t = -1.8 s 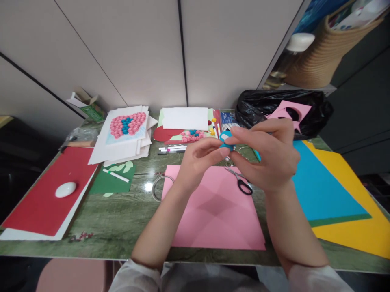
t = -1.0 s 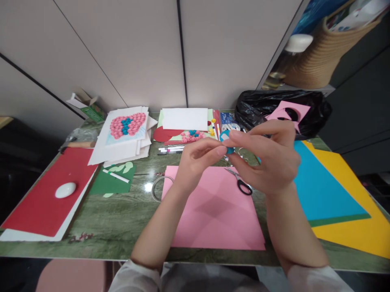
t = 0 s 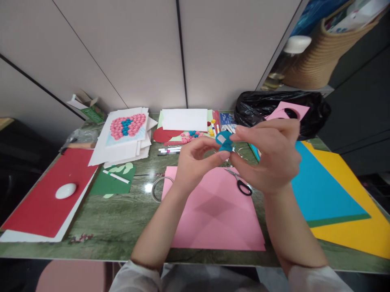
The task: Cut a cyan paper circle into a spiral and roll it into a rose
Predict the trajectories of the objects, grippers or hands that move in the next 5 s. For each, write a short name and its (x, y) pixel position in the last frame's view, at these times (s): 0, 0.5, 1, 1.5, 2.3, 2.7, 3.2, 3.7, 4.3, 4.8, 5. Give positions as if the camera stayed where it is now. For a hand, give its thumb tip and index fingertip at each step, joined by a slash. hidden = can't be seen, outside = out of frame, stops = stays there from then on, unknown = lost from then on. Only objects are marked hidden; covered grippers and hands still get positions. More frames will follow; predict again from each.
left hand: (229, 155)/(224, 149) (225, 151)/(226, 148) (228, 154)/(223, 148) (229, 151)/(227, 150) (231, 154)/(223, 152) (228, 154)/(230, 150) (231, 156)/(226, 152) (229, 153)/(229, 151) (231, 156)/(230, 149) (229, 154)/(231, 150) (229, 154)/(232, 147)
right hand: (235, 143)/(229, 135) (230, 145)/(224, 139) (234, 144)/(226, 135) (233, 145)/(227, 139) (229, 146)/(220, 142) (232, 146)/(223, 142) (233, 147)/(229, 136) (233, 146)/(223, 138) (236, 144)/(230, 138) (237, 144)/(237, 137) (236, 144)/(237, 138)

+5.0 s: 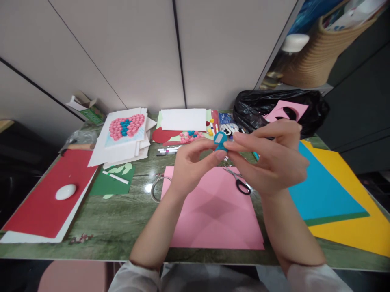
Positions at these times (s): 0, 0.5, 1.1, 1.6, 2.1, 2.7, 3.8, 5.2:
left hand: (225, 153)/(227, 147) (225, 151)/(225, 148) (225, 153)/(222, 150) stops
right hand: (231, 143)/(231, 138) (231, 142)/(231, 137) (230, 144)/(223, 140) (228, 144)/(221, 138) (228, 144)/(224, 138) (226, 142)/(215, 138) (224, 147)/(224, 147) (225, 148)/(218, 141)

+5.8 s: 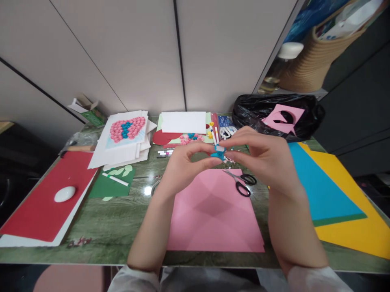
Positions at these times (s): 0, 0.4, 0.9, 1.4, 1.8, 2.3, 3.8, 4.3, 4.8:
cyan paper rose: (219, 153) (219, 154) (216, 152) (217, 155) (218, 157) (218, 157) (217, 152) (216, 146) (222, 148)
left hand: (222, 161)/(220, 154) (222, 161)/(220, 155) (221, 158)/(218, 154) (222, 161)/(219, 157) (222, 162)/(219, 158) (222, 163)/(219, 159) (218, 160)/(214, 157) (220, 155)/(217, 150) (216, 153)/(222, 152)
right hand: (224, 154)/(219, 145) (226, 152)/(222, 148) (223, 152)/(218, 149) (223, 151)/(218, 153) (224, 150)/(222, 156) (225, 152)/(224, 155) (272, 116)/(275, 109) (226, 155)/(225, 153) (228, 151)/(227, 151)

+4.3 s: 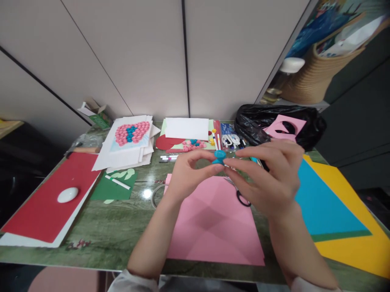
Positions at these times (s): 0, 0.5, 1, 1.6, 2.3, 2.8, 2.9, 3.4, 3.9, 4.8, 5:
cyan paper rose: (219, 157) (225, 160) (225, 163) (226, 166) (225, 171) (222, 164) (220, 162) (219, 159) (222, 156) (218, 161) (217, 158)
left hand: (224, 167)/(220, 161) (220, 165)/(225, 163) (222, 164)/(226, 166) (220, 167)/(225, 169) (220, 173)/(224, 176) (221, 166)/(220, 173) (219, 165)/(218, 172) (217, 163)/(216, 168) (220, 162)/(219, 161) (221, 164)/(217, 172) (219, 163)/(215, 170)
right hand: (228, 166)/(228, 165) (231, 163)/(230, 164) (229, 163)/(230, 165) (226, 166)/(229, 165) (223, 177)/(225, 168) (219, 168)/(224, 173) (219, 166)/(225, 174) (219, 160)/(226, 170) (223, 156)/(229, 168) (219, 159)/(224, 173) (218, 158)/(223, 171)

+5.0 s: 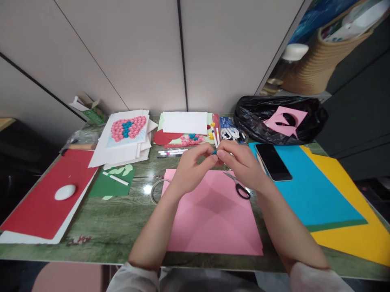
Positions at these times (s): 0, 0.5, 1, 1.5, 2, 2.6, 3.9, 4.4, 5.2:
cyan paper rose: (215, 151) (219, 153) (220, 150) (222, 151) (223, 151) (221, 150) (220, 147) (219, 147) (215, 188)
left hand: (217, 156)/(214, 164) (218, 155)/(218, 162) (220, 156)/(223, 150) (222, 156)/(223, 148) (224, 157)/(222, 150) (222, 154)/(221, 151) (222, 154)/(221, 149) (219, 153)/(218, 152) (218, 193)/(216, 189)
right hand: (216, 151)/(222, 165) (226, 147)/(223, 162) (223, 154)/(220, 149) (227, 154)/(224, 151) (227, 154)/(226, 154) (226, 152)/(227, 152) (224, 152)/(223, 147) (222, 151)/(222, 149) (219, 190)/(220, 192)

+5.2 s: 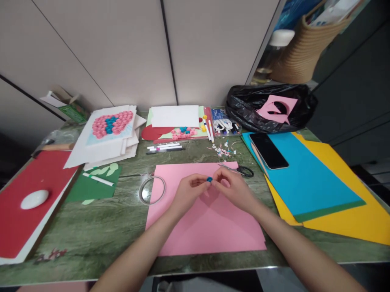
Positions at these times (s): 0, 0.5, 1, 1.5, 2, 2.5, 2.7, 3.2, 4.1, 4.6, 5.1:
left hand: (212, 184)/(211, 181) (211, 186)/(212, 186) (208, 187)/(209, 184) (209, 186)/(209, 184) (211, 187)/(211, 184) (212, 186)/(212, 185) (213, 188)/(211, 188) (211, 189)/(210, 189) (209, 191)/(209, 189) (211, 186)/(209, 185) (209, 190)/(207, 188)
right hand: (214, 181)/(215, 183) (210, 185)/(203, 181) (212, 186)/(203, 180) (211, 185)/(203, 178) (211, 183)/(208, 178) (211, 182)/(210, 181) (210, 185)/(209, 183) (211, 187)/(206, 183) (210, 188)/(205, 185) (209, 183)/(210, 183) (212, 189)/(210, 190)

